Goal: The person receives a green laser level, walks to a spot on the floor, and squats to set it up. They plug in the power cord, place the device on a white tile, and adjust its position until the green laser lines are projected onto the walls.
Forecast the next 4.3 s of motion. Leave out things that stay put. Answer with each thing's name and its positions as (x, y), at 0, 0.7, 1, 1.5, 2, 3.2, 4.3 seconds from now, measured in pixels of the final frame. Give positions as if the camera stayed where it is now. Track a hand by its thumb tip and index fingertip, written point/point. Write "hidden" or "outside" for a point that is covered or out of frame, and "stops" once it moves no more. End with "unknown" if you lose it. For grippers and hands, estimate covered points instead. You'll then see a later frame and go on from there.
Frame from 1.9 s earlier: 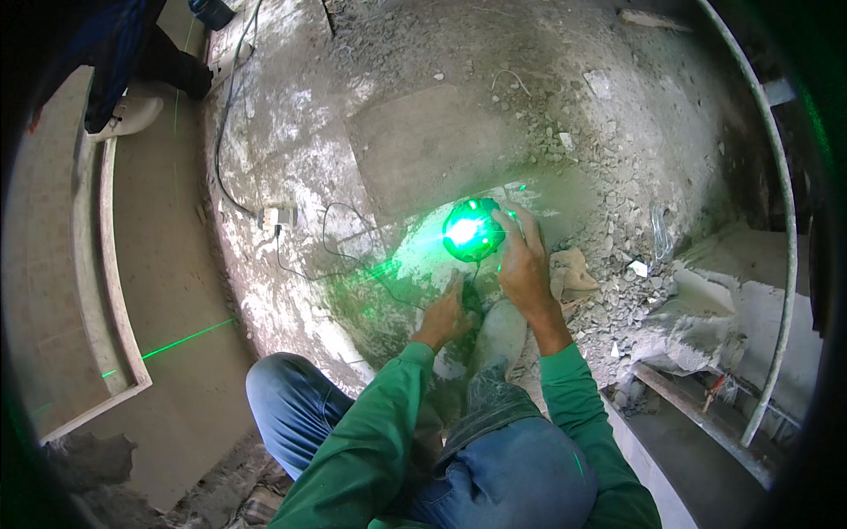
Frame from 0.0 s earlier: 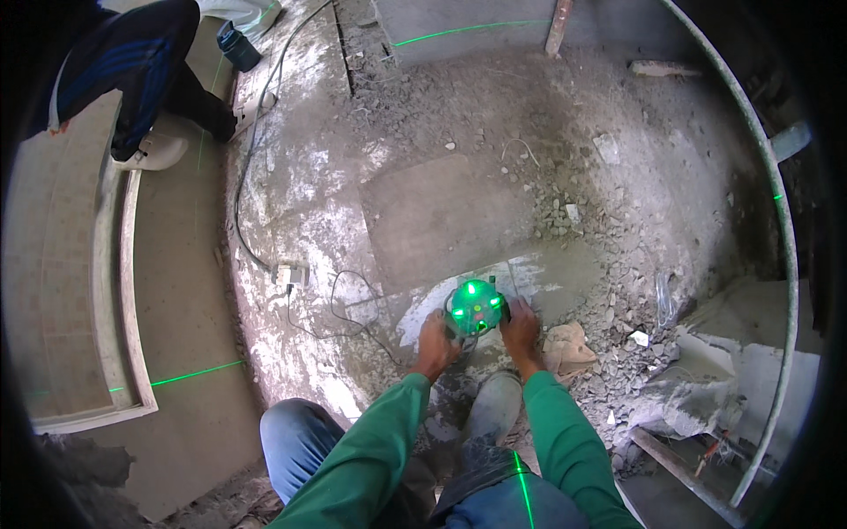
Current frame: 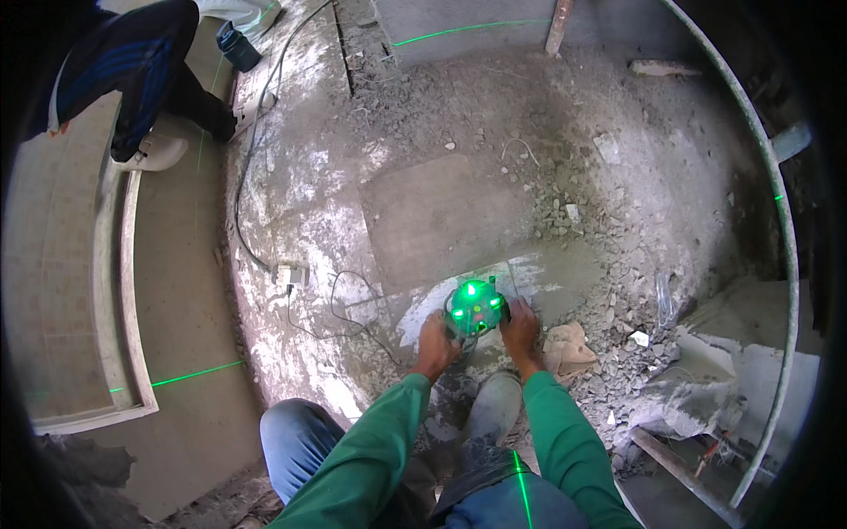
left hand: (458, 332)/(451, 323) (455, 332)/(455, 318) (457, 330)/(459, 318) (456, 332)/(455, 319) (454, 331)/(454, 320) (442, 335)/(424, 317) (461, 332)/(455, 320)

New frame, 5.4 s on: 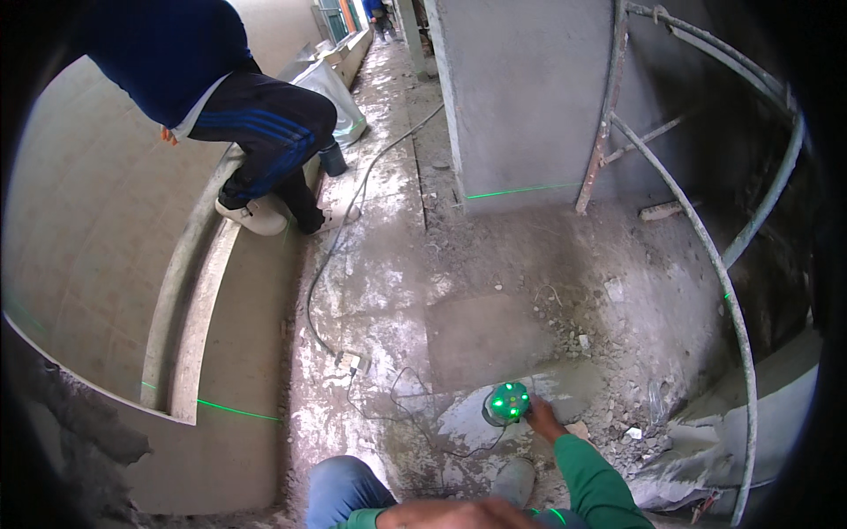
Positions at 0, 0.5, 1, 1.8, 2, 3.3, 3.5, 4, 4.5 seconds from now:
left hand: outside outside (426, 291)/(313, 65) (447, 432)/(447, 408) (435, 434)/(435, 414) (491, 436)/(482, 427) stops
right hand: (523, 411)/(524, 400) (521, 416)/(521, 400) (525, 428)/(535, 400) (528, 429)/(533, 409) (528, 431)/(532, 412) (524, 412)/(527, 406) stops

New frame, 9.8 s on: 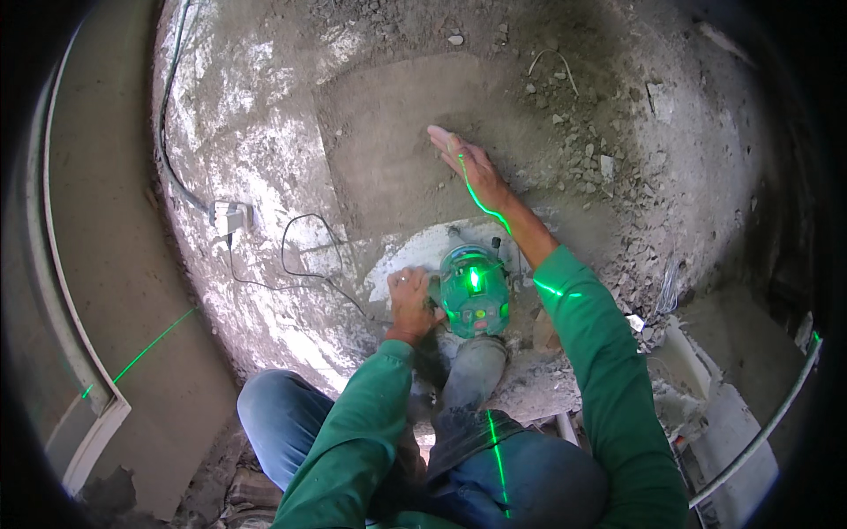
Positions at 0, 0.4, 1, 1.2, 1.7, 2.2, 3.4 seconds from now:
left hand: (443, 308)/(436, 275) (442, 307)/(436, 277) (443, 299)/(433, 274) (441, 300)/(434, 274) (443, 292)/(433, 273) (440, 288)/(436, 275) (441, 299)/(437, 280)
right hand: (455, 137)/(431, 129) (444, 139)/(428, 125) (443, 136)/(441, 118) (464, 164)/(457, 144) (501, 265)/(501, 253) (501, 260)/(500, 252) (499, 267)/(502, 262)

